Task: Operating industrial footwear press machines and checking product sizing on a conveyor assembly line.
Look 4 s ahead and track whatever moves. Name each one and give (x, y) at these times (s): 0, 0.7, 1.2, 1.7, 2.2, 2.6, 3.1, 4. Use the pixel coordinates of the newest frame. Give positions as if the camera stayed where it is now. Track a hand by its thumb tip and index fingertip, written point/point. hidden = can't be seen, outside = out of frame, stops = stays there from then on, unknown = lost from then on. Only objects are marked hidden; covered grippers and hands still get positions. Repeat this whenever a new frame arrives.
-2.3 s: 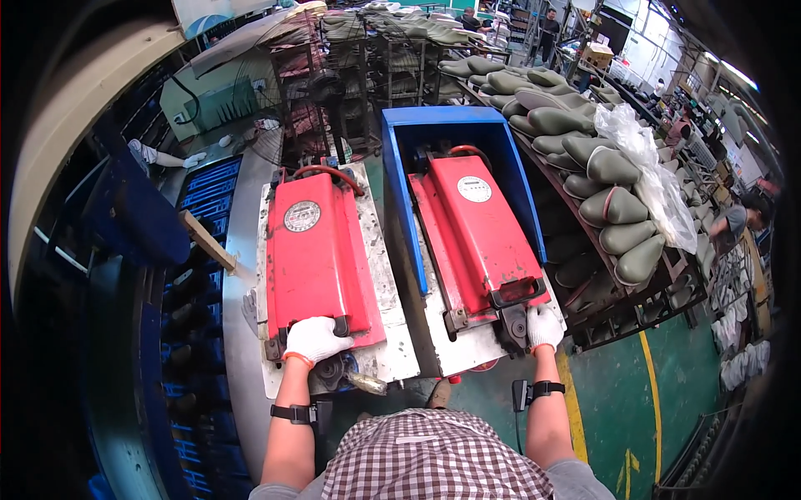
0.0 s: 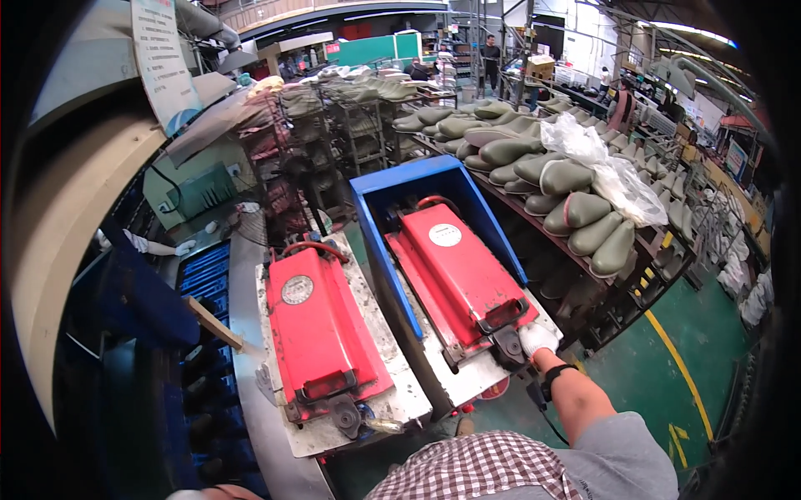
red press lid with grey round badge: (319, 327) (319, 327) (319, 327) (319, 327) (319, 327) (319, 327) (319, 327) (282, 279)
grey cam latch with taped lever: (365, 422) (365, 422) (365, 422) (365, 422) (365, 422) (365, 422) (359, 438) (344, 439)
right hand: (525, 326)/(529, 331) (524, 319)/(527, 322) (524, 318)/(529, 320) (531, 312)/(536, 313) (543, 305)/(543, 303) (400, 413)/(400, 403) (357, 453)/(366, 463) (316, 370)/(315, 329)

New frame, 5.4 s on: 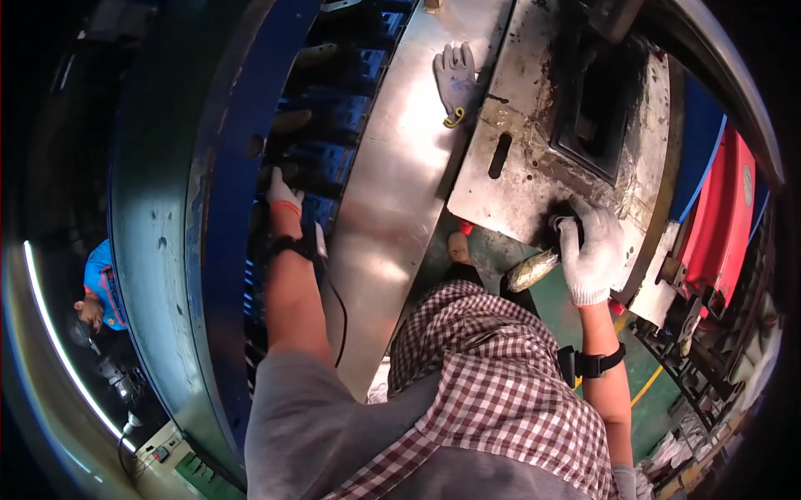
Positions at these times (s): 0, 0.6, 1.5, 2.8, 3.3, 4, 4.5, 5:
red press lid with grey round badge: (701, 56) (701, 56) (701, 56) (626, 89) (613, 87) stops
grey cam latch with taped lever: (548, 256) (548, 256) (548, 256) (548, 256) (579, 269) (610, 274) stops
black shoe on a last: (290, 172) (269, 179) hidden hidden hidden hidden hidden hidden
black shoe on a last: hidden (250, 216) (599, 119) hidden hidden hidden hidden hidden
left hand: (277, 164)/(288, 170) (261, 200)/(273, 192) (528, 153)/(506, 87) (638, 216)/(618, 191) (618, 215)/(600, 193) (627, 441)/(612, 432) (642, 407)/(633, 414) (662, 361)/(656, 368)
right hand: (567, 219)/(574, 200) (570, 221)/(577, 205) (606, 151)/(626, 113) (542, 302)/(532, 274) (584, 282)/(562, 275) (776, 241)/(770, 229) (764, 208)/(759, 199) (749, 190)/(744, 181)

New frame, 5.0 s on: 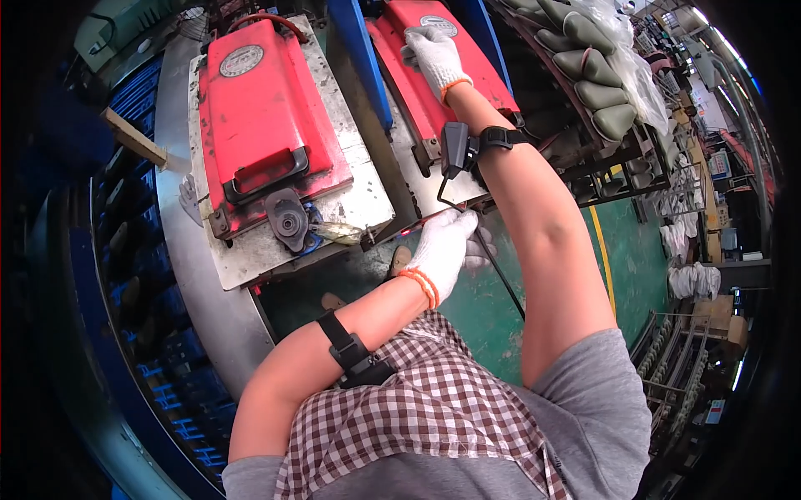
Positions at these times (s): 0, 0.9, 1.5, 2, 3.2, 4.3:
red press lid with white round badge: (438, 72) (438, 72) (438, 72) (518, 36) outside outside
dark cam latch with taped lever: (502, 164) (502, 164) (492, 186) (495, 178) stops
black shoe on a last: hidden hidden hidden (456, 110) (208, 316) hidden
left hand: (471, 211)/(479, 220) (451, 235)/(453, 239) (485, 138)/(495, 123) (537, 11)/outside (204, 343)/(207, 315) (176, 407)/(185, 393)
right hand: (404, 31)/(402, 31) (507, 127)/(511, 122) (480, 215)/(500, 199) (452, 104)/(466, 81) (283, 248)/(254, 227) (303, 243)/(279, 231)

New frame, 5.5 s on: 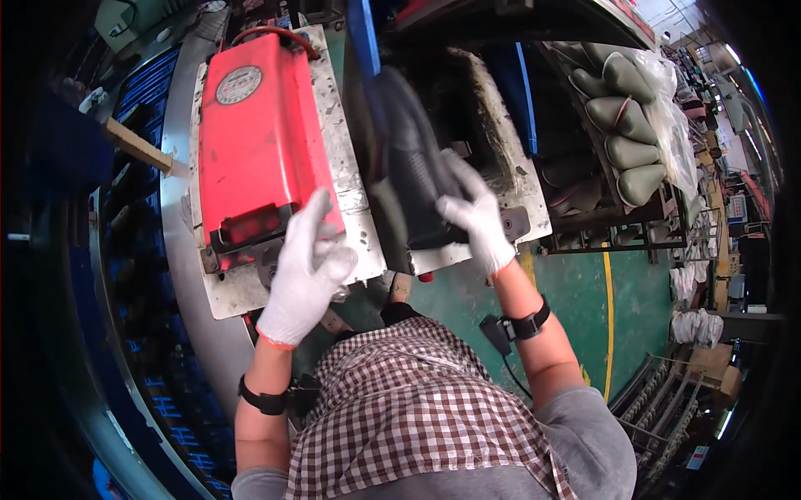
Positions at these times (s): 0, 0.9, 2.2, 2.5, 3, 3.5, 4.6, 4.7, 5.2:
black shoe on a last: (411, 162) (454, 105) hidden hidden hidden hidden hidden hidden hidden
left hand: (350, 250)/(321, 195) outside (474, 203)/(497, 186) (387, 211)/(396, 189) (302, 232)/(285, 227) stops
right hand: (437, 203)/(444, 157) (449, 132)/(461, 111) (559, 238)/(545, 231) (525, 222)/(523, 208) (320, 297)/(323, 269) (313, 292)/(315, 279) (311, 291)/(316, 278) stops

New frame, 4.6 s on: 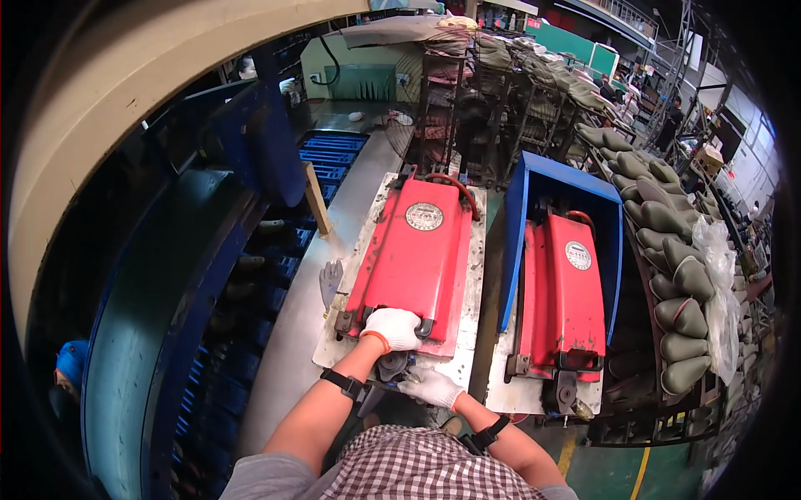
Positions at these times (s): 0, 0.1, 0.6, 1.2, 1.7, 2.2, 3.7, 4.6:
red press lid with grey round badge: (413, 256) (413, 256) (413, 256) (413, 256) (413, 256) (413, 256) (413, 256) (424, 229)
grey cam latch with taped lever: (400, 371) (400, 371) (400, 371) (400, 371) (400, 371) (400, 371) (395, 380) (381, 375)
right hand: (398, 385)/(404, 380) (399, 386)/(403, 382) (397, 383)/(400, 382) (397, 382)/(402, 383) (397, 382)/(400, 380) (397, 382)/(400, 380) (388, 381)/(392, 392) (394, 306)/(420, 283)

